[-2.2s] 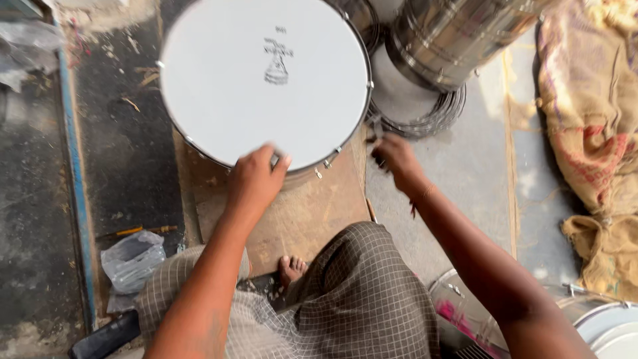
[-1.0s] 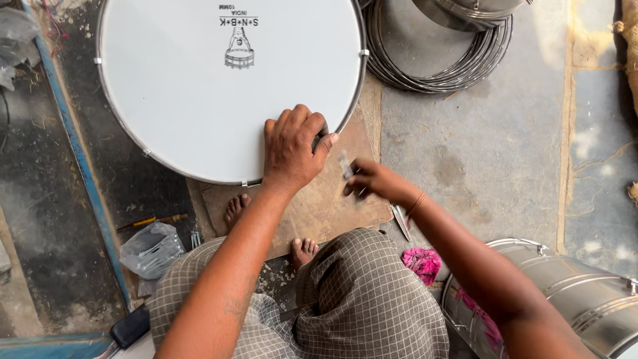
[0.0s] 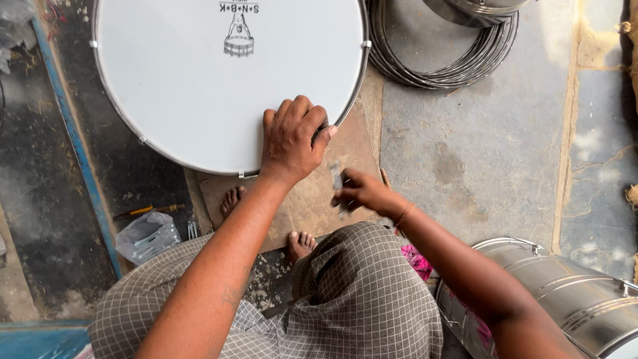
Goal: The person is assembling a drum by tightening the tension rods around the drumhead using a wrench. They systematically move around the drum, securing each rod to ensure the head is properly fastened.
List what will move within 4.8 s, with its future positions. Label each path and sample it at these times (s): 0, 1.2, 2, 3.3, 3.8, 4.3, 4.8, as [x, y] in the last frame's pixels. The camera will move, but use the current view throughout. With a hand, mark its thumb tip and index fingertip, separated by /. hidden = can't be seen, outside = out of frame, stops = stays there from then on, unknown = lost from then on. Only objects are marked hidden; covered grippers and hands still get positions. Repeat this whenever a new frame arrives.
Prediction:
steel drum with white printed drumhead: [230, 48] [224, 53] [225, 59] [220, 52] [218, 52] [220, 77] [245, 79]
small steel wrench: [339, 185] [343, 181] [349, 164] [319, 184] [386, 150] [399, 198] [353, 130]
left hand: [335, 131]/[320, 128] [331, 132]/[318, 129] [328, 134]/[315, 131] [328, 130]/[314, 126] [305, 111]/[291, 98] [206, 150]/[140, 125] [220, 154]/[204, 154]
right hand: [339, 185]/[340, 184] [342, 182]/[341, 183] [349, 164]/[350, 168] [317, 176]/[311, 171] [390, 154]/[391, 158] [395, 195]/[396, 189] [345, 135]/[353, 132]

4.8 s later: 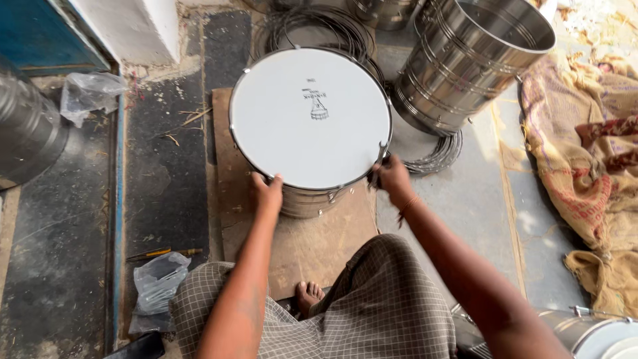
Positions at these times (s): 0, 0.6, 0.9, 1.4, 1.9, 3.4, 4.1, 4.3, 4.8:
steel drum with white printed drumhead: [311, 124] [331, 102] [332, 98] [329, 99] [333, 97] [334, 99] stops
small steel wrench: [379, 165] [364, 210] [363, 200] [384, 198] [365, 202] hidden [361, 200] [382, 184] [369, 206]
left hand: [279, 177]/[263, 178] [398, 148]/[385, 123] [399, 155]/[388, 122] [393, 159]/[387, 120] stops
right hand: [374, 167]/[378, 166] [362, 213]/[364, 212] [363, 201]/[359, 200] [383, 197]/[385, 200] [365, 198]/[362, 198] [378, 178]/[377, 182] [362, 194]/[359, 195] [376, 185]/[374, 192] [368, 207]/[368, 209]

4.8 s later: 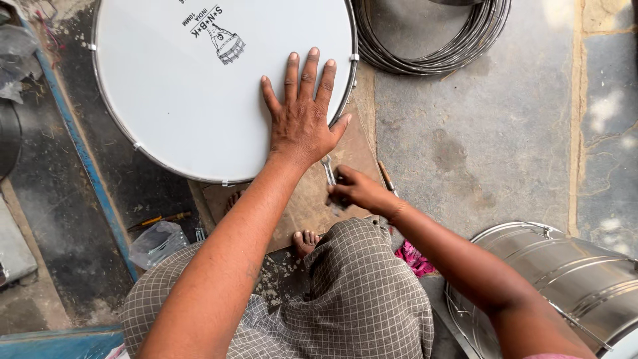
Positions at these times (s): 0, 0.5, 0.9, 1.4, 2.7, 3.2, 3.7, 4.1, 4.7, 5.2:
steel drum with white printed drumhead: [224, 58] [230, 64] [223, 57] [226, 58] [206, 104] [229, 88] [219, 88] [191, 80] [212, 47] [217, 43]
small steel wrench: [332, 181] [329, 181] [327, 181] hidden [450, 241] [333, 191] [344, 132] [365, 108] [316, 171] [335, 155]
left hand: [346, 118]/[328, 62] [347, 122]/[330, 66] [343, 119]/[327, 64] [346, 121]/[331, 63] [278, 151]/[221, 125] [152, 136]/[108, 120] [201, 145]/[188, 145] [263, 207]/[250, 205] [374, 107]/[355, 35] [371, 110]/[354, 40]
right hand: [329, 185]/[333, 184] [347, 145]/[351, 146] [324, 183]/[326, 181] [352, 137]/[354, 141] [453, 242]/[465, 243] [322, 204]/[332, 189] [329, 130]/[346, 118] [357, 115]/[369, 117] [310, 169]/[312, 164] [330, 157]/[329, 157]

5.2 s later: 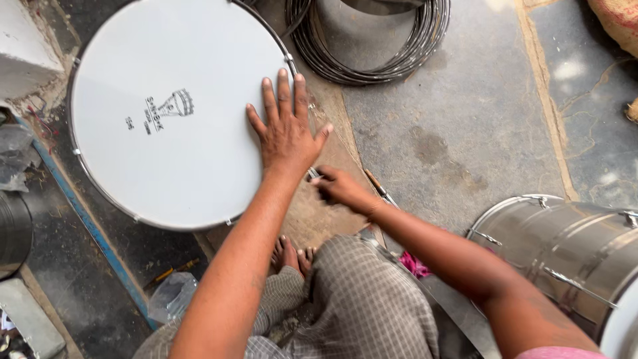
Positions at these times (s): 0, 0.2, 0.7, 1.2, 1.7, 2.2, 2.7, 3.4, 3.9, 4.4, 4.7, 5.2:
steel drum with white printed drumhead: [185, 112] [185, 107] [179, 117] [185, 114] [179, 116] [182, 109] [180, 114] [178, 117] [178, 118] [175, 120] [173, 117] [180, 123]
small steel wrench: [317, 178] [317, 183] [316, 194] [311, 193] [306, 192] [302, 196] [298, 200] [332, 177] [325, 184] [319, 191] [309, 183] [358, 192]
left hand: [333, 132]/[299, 79] [334, 135]/[301, 80] [332, 127]/[296, 76] [330, 129]/[299, 80] [328, 126]/[295, 78] [330, 124]/[299, 75] [326, 127]/[295, 77] [327, 127]/[295, 80] [324, 130]/[293, 83] [321, 127]/[291, 79] stops
right hand: [312, 182]/[313, 182] [329, 144]/[329, 146] [314, 194]/[314, 193] [330, 137]/[328, 143] [303, 194]/[301, 190] [328, 143]/[329, 145] [295, 189]/[293, 182] [333, 182]/[335, 178] [320, 160]/[320, 163] [318, 191]/[320, 189] [302, 184]/[300, 183] [347, 107]/[356, 108]

